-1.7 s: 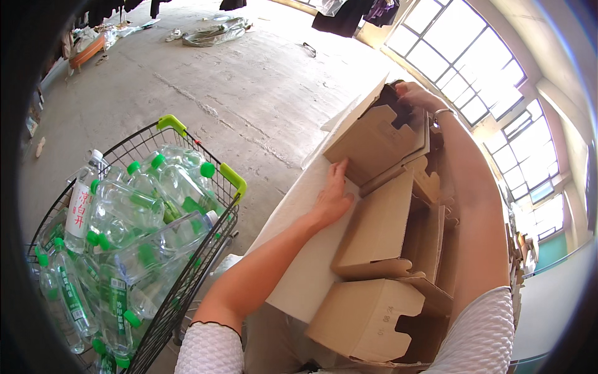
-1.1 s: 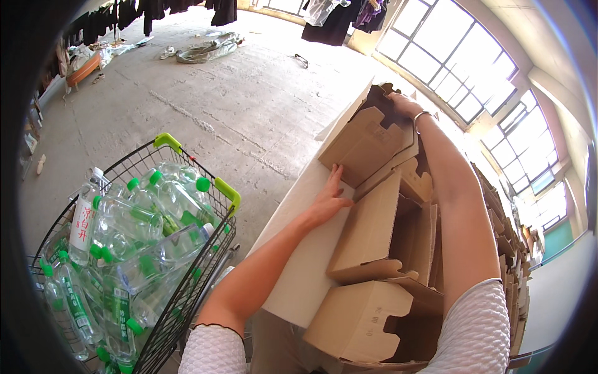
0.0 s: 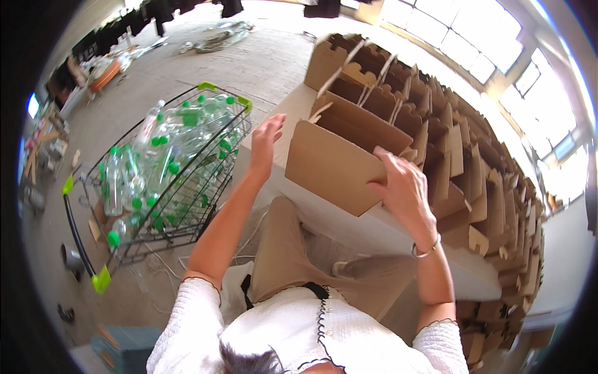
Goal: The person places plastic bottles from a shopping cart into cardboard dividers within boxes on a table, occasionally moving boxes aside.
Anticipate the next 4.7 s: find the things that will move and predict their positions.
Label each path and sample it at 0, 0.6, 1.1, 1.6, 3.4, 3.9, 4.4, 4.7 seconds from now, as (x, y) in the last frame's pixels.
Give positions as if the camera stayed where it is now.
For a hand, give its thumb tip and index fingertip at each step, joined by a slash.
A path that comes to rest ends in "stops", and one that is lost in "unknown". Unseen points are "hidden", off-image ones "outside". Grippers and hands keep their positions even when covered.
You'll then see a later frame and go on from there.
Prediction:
open cardboard box: (346, 159) (348, 158) (361, 162) (345, 166) (341, 175) (337, 170) (327, 169) (325, 170)
clear plastic bottle with green cap: hidden hidden hidden hidden (138, 155) (291, 108) (344, 176) (340, 181)
left hand: (278, 118)/(284, 114) (296, 122)/(296, 123) (342, 147)/(331, 128) (320, 164)/(301, 129) (123, 151)/(131, 135) (278, 143)/(264, 97) (314, 172)/(331, 152) (330, 159)/(345, 140)
right hand: (376, 184)/(384, 157) (391, 199)/(385, 195) (385, 223)/(376, 192) (374, 192)/(402, 167) (395, 206)/(396, 176) (386, 204)/(399, 175) (381, 204)/(407, 171) (378, 204)/(398, 170)

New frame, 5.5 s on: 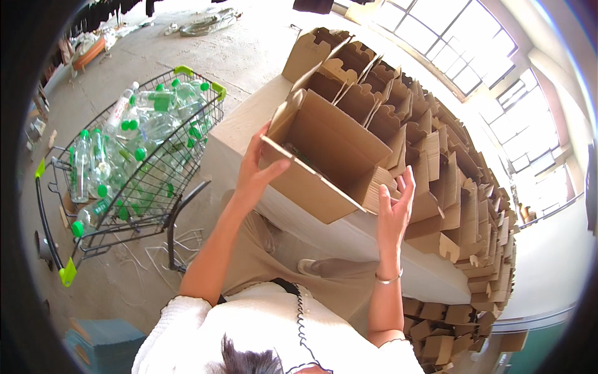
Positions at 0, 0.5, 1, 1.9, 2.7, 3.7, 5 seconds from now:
open cardboard box: (325, 159) (327, 166) (307, 173) (239, 69) (276, 86) (277, 79) (277, 79)
left hand: (291, 166)/(268, 122) (296, 143)/(278, 128) (315, 207)/(308, 203) (203, 89)/(218, 94) (241, 91)/(250, 102) (246, 128)/(237, 108) (242, 137)/(234, 117)
right hand: (384, 187)/(406, 168) (366, 158)/(367, 147) (362, 166)/(343, 140) (276, 78)/(289, 65) (299, 123)/(311, 94) (294, 126)/(297, 123) (428, 43)/(428, 48)

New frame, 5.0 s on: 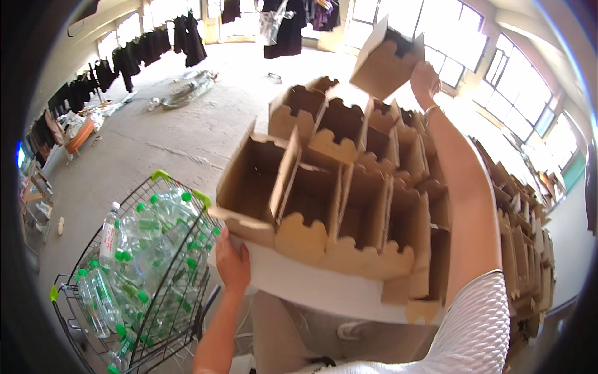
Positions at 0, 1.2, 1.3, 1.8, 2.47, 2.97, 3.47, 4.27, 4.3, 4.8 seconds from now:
open cardboard box: (386, 61) (356, 303) (356, 303) (339, 284) (352, 279) (364, 286) (375, 294) (383, 293) (381, 293) (376, 287)
left hand: (242, 248)/(225, 229) (307, 324)/(258, 302) (303, 322)/(255, 302) (292, 304)/(260, 280) (297, 301)/(274, 276) (318, 309)/(297, 285) (328, 318)/(290, 290) (328, 272)/(313, 274) (323, 271)/(308, 275) (304, 270)/(309, 268)
right hand: (418, 64)/(419, 70) (414, 279)/(429, 252) (411, 300)/(445, 265) (410, 264)/(414, 263) (409, 269)/(423, 264) (427, 281)/(438, 274) (414, 319)/(442, 288) (401, 320)/(434, 286) (398, 319)/(436, 285) (416, 295)/(440, 273)

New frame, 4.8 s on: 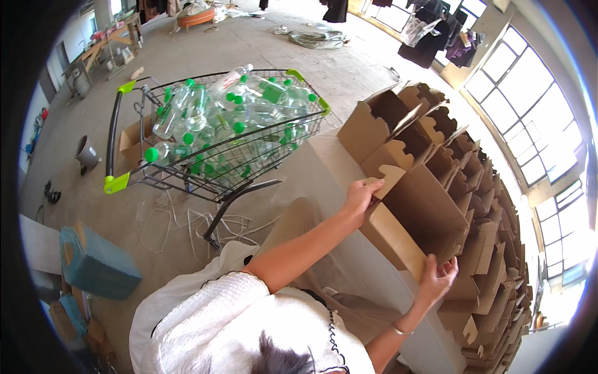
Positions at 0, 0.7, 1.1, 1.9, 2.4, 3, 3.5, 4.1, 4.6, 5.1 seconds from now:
open cardboard box: (416, 223) (411, 222) (410, 220) (410, 218) (412, 218) (406, 213) (419, 219) (417, 219) (408, 224) (402, 220)
clear plastic bottle with green cap: (173, 110) (173, 110) (178, 103) (463, 170) (414, 218) hidden hidden hidden hidden hidden
left hand: (382, 178)/(382, 182) (259, 98)/(232, 82) (177, 118)/(167, 105) (433, 211)/(458, 163) (395, 214)/(414, 198) (401, 191)/(408, 159) (395, 206)/(395, 192) (390, 197)/(392, 190) (388, 204)/(374, 179) (377, 230)/(366, 222)
right hand: (434, 253)/(453, 256) (443, 262)/(437, 261) (436, 264)/(437, 257) (434, 251)/(422, 256) (432, 247)/(418, 250) (432, 249)/(420, 251) (442, 256)/(451, 253) (424, 256)/(426, 251) (430, 235)/(452, 221) (424, 236)/(439, 224)

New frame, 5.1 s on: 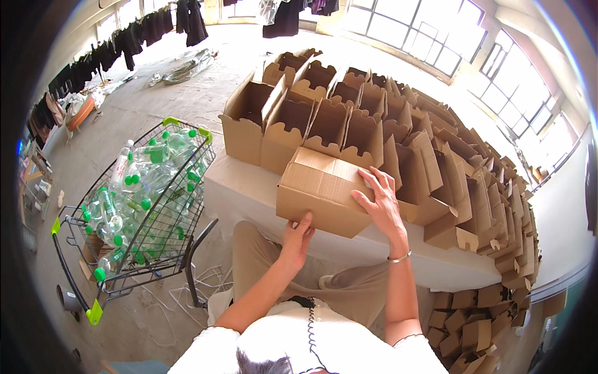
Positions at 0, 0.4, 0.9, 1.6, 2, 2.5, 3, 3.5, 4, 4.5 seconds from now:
open cardboard box: (325, 192) (320, 211) (324, 241) (365, 272) (386, 293) (428, 220) (421, 78) (360, 41) (335, 36) (340, 48)
left hand: (309, 214)/(300, 210) (293, 222)/(282, 223) (288, 231)/(302, 233) (326, 251)/(342, 257) (343, 266)/(355, 267) (374, 245)/(365, 193) (365, 38)/(351, 16) (349, 45)/(358, 36) (336, 43)/(343, 36) (342, 53)/(344, 52)
right hand: (352, 194)/(363, 172) (333, 226)/(346, 212) (354, 237)/(341, 240) (378, 289)/(360, 284) (380, 288)/(364, 281) (411, 256)/(393, 243) (423, 112)/(400, 102) (382, 47)/(363, 47) (355, 47)/(337, 51) (348, 69)/(337, 69)

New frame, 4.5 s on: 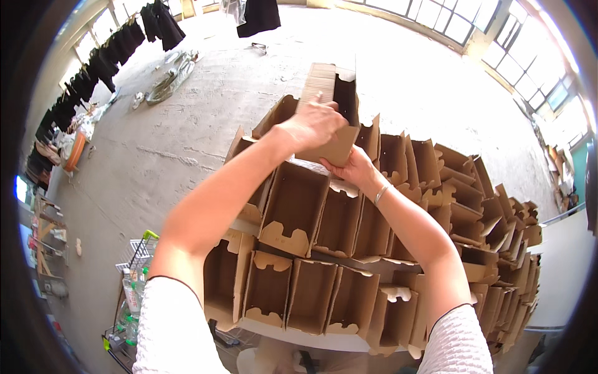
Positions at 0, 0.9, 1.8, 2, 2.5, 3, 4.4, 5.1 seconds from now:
open cardboard box: (330, 114) (317, 121) (320, 127) (326, 131) (321, 142) stops
open cardboard box: (293, 208) (293, 208) (293, 208) (293, 208) (293, 208) (293, 208) outside (323, 353)
left hand: (331, 136)/(335, 130) (314, 135)/(313, 135) (322, 136)/(323, 137) (328, 143)/(329, 145) (320, 168)/(323, 162) (165, 284)/(166, 272) outside (296, 350)/(286, 339)
right hand: (346, 136)/(328, 139) (339, 145)/(331, 149) (358, 162)/(362, 150) (360, 161)/(363, 153) (347, 165)/(340, 154) (310, 239)/(302, 215) outside outside/(309, 372)

